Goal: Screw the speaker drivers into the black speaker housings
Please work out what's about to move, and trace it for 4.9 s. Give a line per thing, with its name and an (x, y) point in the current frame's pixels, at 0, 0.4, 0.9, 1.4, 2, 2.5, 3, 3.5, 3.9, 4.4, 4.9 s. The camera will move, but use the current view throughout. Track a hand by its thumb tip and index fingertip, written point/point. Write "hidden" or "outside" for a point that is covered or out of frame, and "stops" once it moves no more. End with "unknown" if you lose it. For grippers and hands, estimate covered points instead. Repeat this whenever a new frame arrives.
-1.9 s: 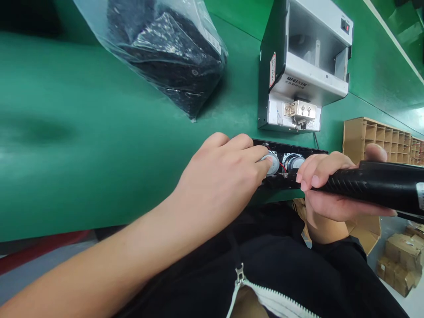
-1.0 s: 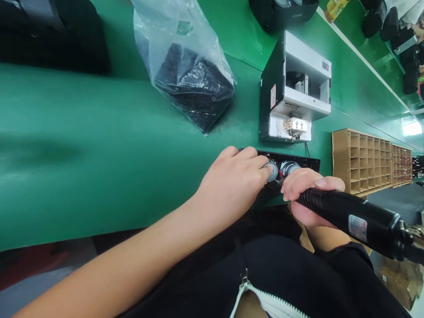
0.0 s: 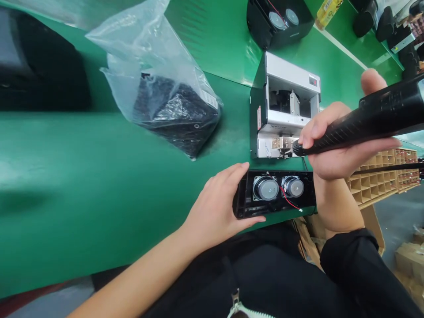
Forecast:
black electric screwdriver: (368, 119) (383, 138) (338, 182) (312, 170) (308, 197) (317, 204) (313, 194) (308, 197) (298, 251) (314, 177) (307, 175)
black speaker housing with two fitted drivers: (275, 193) (277, 191) (275, 190) (272, 192) (271, 190) (272, 190) (270, 191) (270, 191) (266, 189) (275, 187) (274, 189)
left hand: (262, 214)/(249, 164) (261, 213)/(249, 165) (266, 215)/(249, 161) (269, 219)/(249, 161) (271, 218)/(249, 159) (272, 217)/(253, 161) (270, 218)/(251, 161) (271, 218)/(253, 159) (274, 218)/(254, 157) (273, 214)/(255, 157) (268, 214)/(254, 161)
right hand: (397, 142)/(369, 77) outside/(395, 87) (377, 219)/(327, 140) (332, 211)/(303, 133) (285, 257)/(274, 156) (280, 225)/(271, 198) (338, 241)/(290, 155) (317, 245)/(306, 164) (253, 224)/(248, 216) (325, 206)/(279, 161) (323, 217)/(296, 156)

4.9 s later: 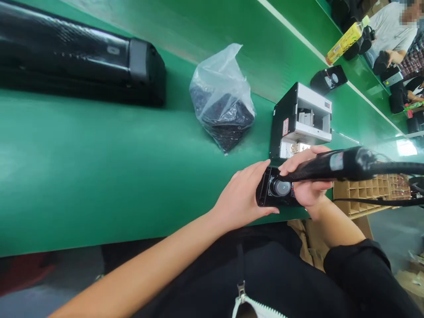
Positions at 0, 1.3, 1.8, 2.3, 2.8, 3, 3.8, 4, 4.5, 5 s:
black electric screwdriver: (325, 166) (365, 191) (336, 196) (331, 193) (335, 191) (329, 202) (331, 228) (390, 217) (365, 163) (344, 161)
black speaker housing with two fitted drivers: (285, 188) (286, 190) (284, 187) (283, 189) (284, 189) (284, 189) (284, 186) (294, 193) outside (240, 19)
left hand: (277, 211)/(271, 162) (270, 212)/(268, 163) (273, 212)/(269, 162) (275, 211)/(269, 161) (274, 212)/(269, 160) (275, 212)/(270, 160) (273, 208)/(273, 159) (272, 212)/(281, 168) unknown
right hand: (336, 195)/(317, 153) (398, 217)/(380, 162) (343, 237)/(329, 173) (345, 211)/(309, 170) (366, 216)/(331, 169) (343, 228)/(319, 180) (315, 264)/(309, 205) outside/(391, 189) (391, 171)/(361, 152) (354, 165)/(339, 149)

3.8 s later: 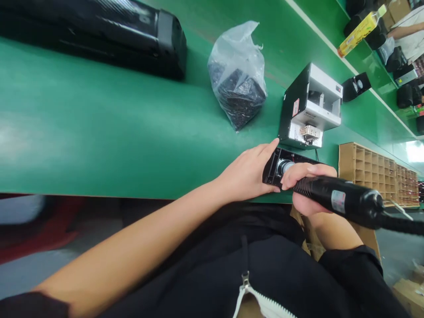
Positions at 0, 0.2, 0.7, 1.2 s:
black electric screwdriver: (335, 196) (396, 190) (372, 151) (351, 149)
black speaker housing with two fitted drivers: (290, 170) (299, 177) (46, 7) (255, 9)
left hand: (277, 190)/(279, 142) (276, 194)/(287, 152) outside outside
right hand: (317, 228)/(314, 175) outside/(398, 163) (399, 159)/(369, 141) (361, 153)/(346, 138)

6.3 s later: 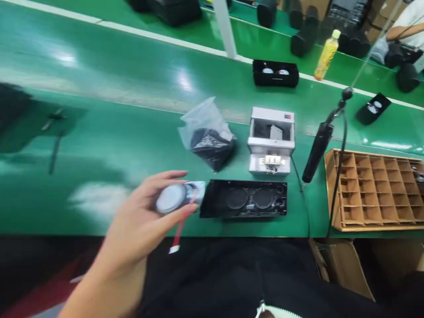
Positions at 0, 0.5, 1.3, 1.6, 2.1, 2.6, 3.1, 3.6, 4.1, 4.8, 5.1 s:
round speaker driver with red wire: (176, 198) (228, 200) (243, 200) (244, 199) (228, 206) (222, 205) (234, 198) (232, 195) (233, 196) stops
round speaker driver with red wire: hidden (406, 215) (293, 228) (289, 230) (257, 231) (274, 199) (267, 202) (265, 203) stops
left hand: (190, 200)/(179, 189) (237, 203)/(233, 189) (238, 206)/(241, 195) (239, 205)/(242, 196) (257, 239)/(268, 222) (223, 213)/(235, 201) (229, 206)/(236, 200) (230, 203)/(238, 197) stops

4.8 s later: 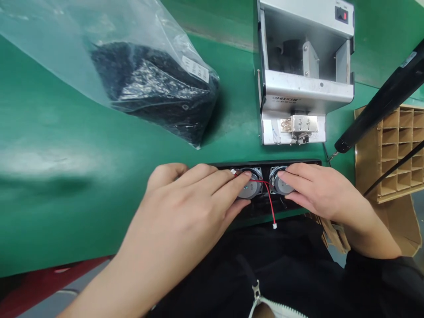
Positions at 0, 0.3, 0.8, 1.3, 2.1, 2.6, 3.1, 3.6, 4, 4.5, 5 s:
black electric screwdriver: (384, 99) (384, 99) (384, 99) (384, 99) (384, 99) (384, 99) (384, 99) (384, 102) outside outside outside
round speaker driver with red wire: (281, 180) (282, 180) (281, 178) (280, 179) (280, 181) (282, 181) (282, 181) (285, 179) (284, 179) (284, 179) (269, 175)
left hand: (241, 189)/(247, 179) (243, 191)/(250, 180) (241, 193)/(249, 181) (243, 194)/(249, 180) (241, 190)/(248, 178) (240, 187)/(248, 177) (237, 191)/(253, 178) (285, 201)/(285, 180) (267, 204)/(270, 205) (259, 201)/(257, 195) (262, 182)/(268, 169)
right hand: (285, 195)/(279, 177) (287, 192)/(278, 177) (286, 191)/(278, 177) (286, 191)/(275, 176) (285, 193)/(277, 176) (284, 193)/(277, 176) (291, 202)/(283, 183) (378, 119)/(359, 108) outside/(419, 90) unknown

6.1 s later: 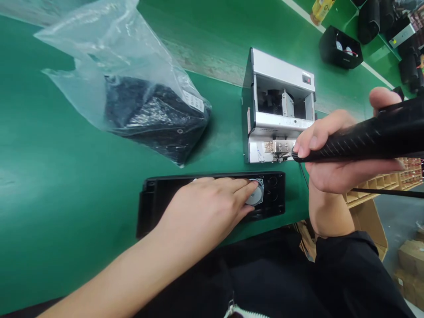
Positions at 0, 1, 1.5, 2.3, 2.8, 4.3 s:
black electric screwdriver: (371, 139) (396, 164) hidden (356, 167) (347, 160) hidden
right hand: (418, 170)/(383, 94) outside/(419, 111) (397, 231)/(361, 139) (411, 182)/(367, 132) (352, 195)/(323, 114) unknown

